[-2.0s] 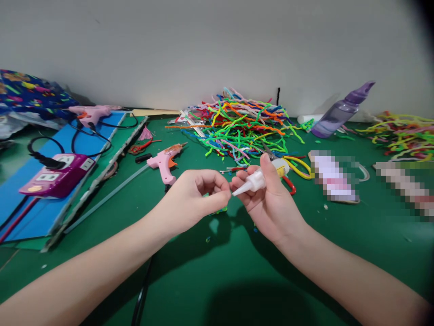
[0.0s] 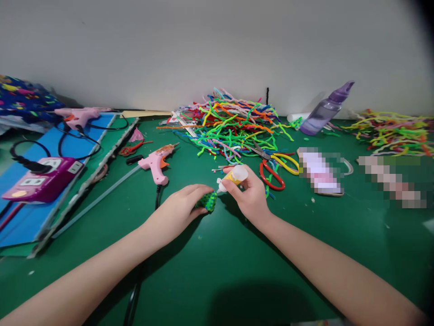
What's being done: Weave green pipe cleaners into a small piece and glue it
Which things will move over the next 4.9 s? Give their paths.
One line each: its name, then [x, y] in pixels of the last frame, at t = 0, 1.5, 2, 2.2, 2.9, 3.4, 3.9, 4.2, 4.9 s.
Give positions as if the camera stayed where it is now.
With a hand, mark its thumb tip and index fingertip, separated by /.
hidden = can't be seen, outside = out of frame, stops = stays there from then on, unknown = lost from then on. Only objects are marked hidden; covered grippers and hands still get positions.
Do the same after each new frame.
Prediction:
small white glue bottle with yellow label: [233, 177] [237, 175] [236, 175] [237, 175] [239, 171] [238, 183] [231, 190] [231, 191] [229, 196]
small green woven pipe cleaner piece: [210, 201] [201, 196] [201, 196] [201, 196] [205, 204] [210, 200] stops
left hand: [207, 207]/[215, 192] [198, 211]/[213, 217] unknown
right hand: [224, 182]/[225, 173] [237, 168]/[238, 167] [235, 167]/[235, 166] [234, 168]/[235, 167] [234, 168]/[242, 162] [234, 184]/[236, 177] [225, 193]/[226, 185] [226, 193]/[225, 187] [221, 209]/[226, 182]

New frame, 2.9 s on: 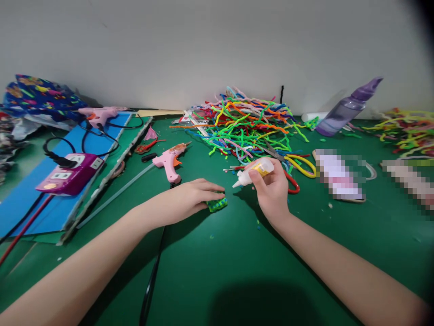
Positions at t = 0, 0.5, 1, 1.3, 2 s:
small white glue bottle with yellow label: [255, 172] [254, 185] [246, 191] [246, 193] [244, 197]
left hand: [209, 203]/[227, 201] [218, 207]/[224, 195] stops
right hand: [250, 170]/[258, 163] [250, 185]/[251, 179] [241, 195]/[241, 186] [242, 195]/[240, 188] [235, 210]/[241, 183]

